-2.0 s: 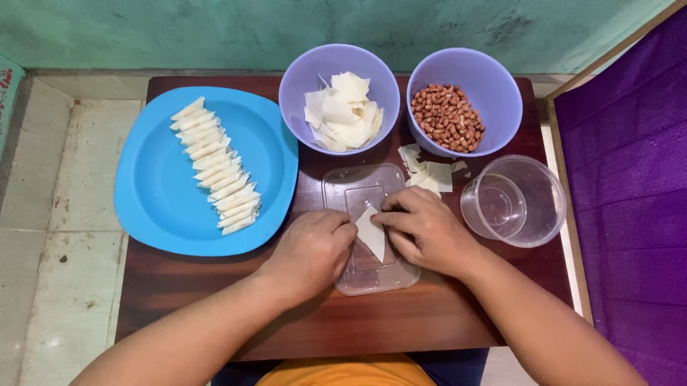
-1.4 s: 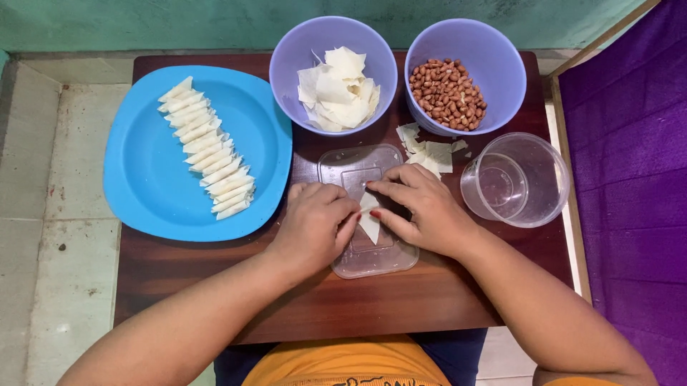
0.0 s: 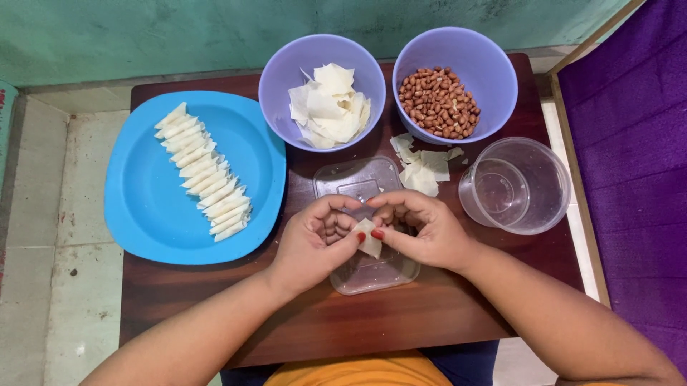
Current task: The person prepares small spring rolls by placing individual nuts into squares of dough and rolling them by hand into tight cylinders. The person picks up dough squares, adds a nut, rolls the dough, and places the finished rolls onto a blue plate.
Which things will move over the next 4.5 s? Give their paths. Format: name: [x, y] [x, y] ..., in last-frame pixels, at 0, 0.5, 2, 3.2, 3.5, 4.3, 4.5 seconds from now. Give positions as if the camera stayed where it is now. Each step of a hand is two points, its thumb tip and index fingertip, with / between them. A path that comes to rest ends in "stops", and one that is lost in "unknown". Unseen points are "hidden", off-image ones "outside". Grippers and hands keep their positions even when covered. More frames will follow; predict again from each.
triangular dough wrapper: [368, 237] [364, 236] [359, 231] [364, 229] [363, 228] [365, 209] [363, 216]
left hand: [360, 237]/[360, 203] [356, 233]/[351, 192] [359, 230]/[349, 190] [355, 234]/[354, 193] [358, 237]/[353, 192] [333, 219]/[335, 199] [328, 216]/[334, 199]
right hand: [376, 235]/[370, 201] [374, 234]/[369, 199] [374, 232]/[368, 192] [379, 223]/[376, 191] [380, 221]/[379, 190] [381, 226]/[372, 216] [389, 224]/[366, 216]

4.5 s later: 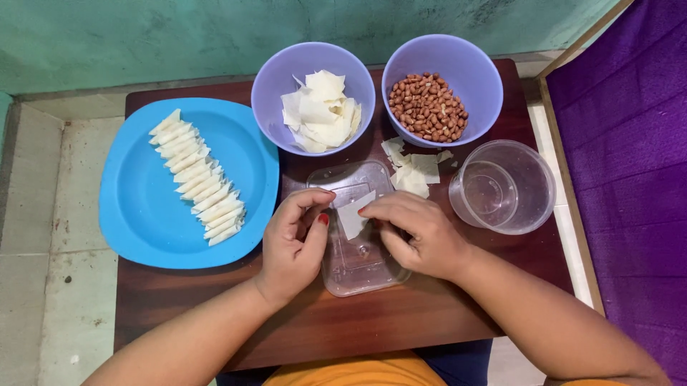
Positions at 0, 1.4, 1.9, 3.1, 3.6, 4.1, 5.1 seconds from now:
triangular dough wrapper: [355, 214] [360, 237] [361, 244] [368, 263] stops
small dough scrap: [394, 150] [394, 150] [394, 150] [403, 158] [408, 178] [376, 213] [372, 228]
left hand: [321, 216]/[328, 199] [335, 231]/[352, 209] [331, 233]/[341, 224] [388, 164]/[388, 167] [391, 180]/[398, 169] [364, 221]/[356, 193] [369, 228]/[363, 198]
right hand: [381, 222]/[358, 215] [376, 250]/[370, 247] [381, 267]/[370, 258] [380, 259]/[378, 262] [386, 253]/[372, 257] [383, 222]/[387, 172] [380, 227]/[375, 226]

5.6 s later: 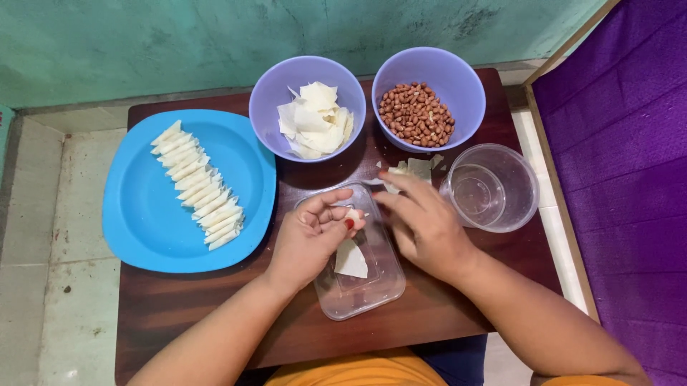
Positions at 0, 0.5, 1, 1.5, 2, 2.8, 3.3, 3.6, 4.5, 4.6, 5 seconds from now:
small dough scrap: [356, 219] [361, 223] [366, 221] [367, 221] [366, 221] [367, 226] [471, 172] [475, 172] [494, 171] [491, 170] [483, 169]
left hand: [351, 224]/[350, 190] [353, 233]/[352, 181] [359, 230]/[345, 179] [355, 226]/[343, 181] [354, 224]/[342, 178] [353, 227]/[349, 184] [327, 218]/[327, 194] [331, 245]/[336, 229] [337, 273]/[340, 251] [337, 274]/[341, 250] [338, 276]/[341, 244]
right hand: [395, 206]/[375, 197] [367, 222]/[356, 221] [374, 221]/[365, 216] [376, 217]/[365, 209] [375, 220]/[371, 218] [374, 225]/[371, 224] [484, 179]/[502, 187] [488, 181]/[495, 186] [510, 172]/[503, 172] [498, 181]/[504, 184] [499, 176]/[493, 174]

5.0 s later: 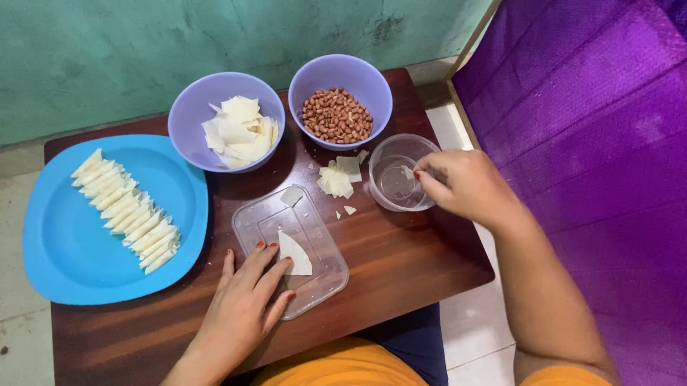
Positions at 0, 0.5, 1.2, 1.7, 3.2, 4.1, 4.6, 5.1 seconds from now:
triangular dough wrapper: [293, 256] [293, 256] [293, 256] [265, 258] [268, 272] [275, 266] [280, 269] [283, 267]
small dough scrap: [408, 172] [307, 253] [311, 241] [302, 266] [300, 283] [304, 272] [306, 272] hidden
left hand: [290, 294]/[288, 262] [287, 289]/[283, 262] [290, 288]/[285, 265] [288, 275]/[291, 254] [288, 264]/[290, 224] [285, 258]/[290, 236] [294, 269]/[296, 260] [298, 276]/[300, 274]
right hand: [423, 176]/[419, 175] [319, 251]/[314, 257] [326, 245]/[319, 244] [311, 262]/[308, 262] [306, 284]/[308, 286] [315, 268]/[311, 267] stops

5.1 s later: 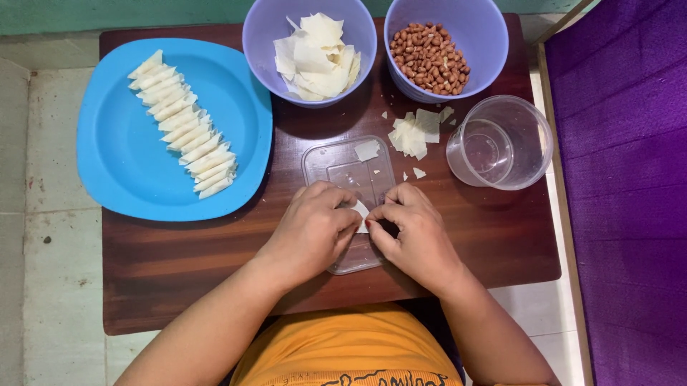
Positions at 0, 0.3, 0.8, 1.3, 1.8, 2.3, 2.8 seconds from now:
left hand: [353, 226]/[356, 226] [352, 228]/[356, 225] [354, 229]/[357, 223] [345, 225]/[358, 216] [341, 223]/[359, 211] stops
right hand: [370, 223]/[372, 220] [384, 223]/[372, 219] [389, 228]/[369, 220] [386, 234]/[361, 225] [386, 232]/[360, 218] [389, 235]/[360, 220] [388, 241]/[357, 219]

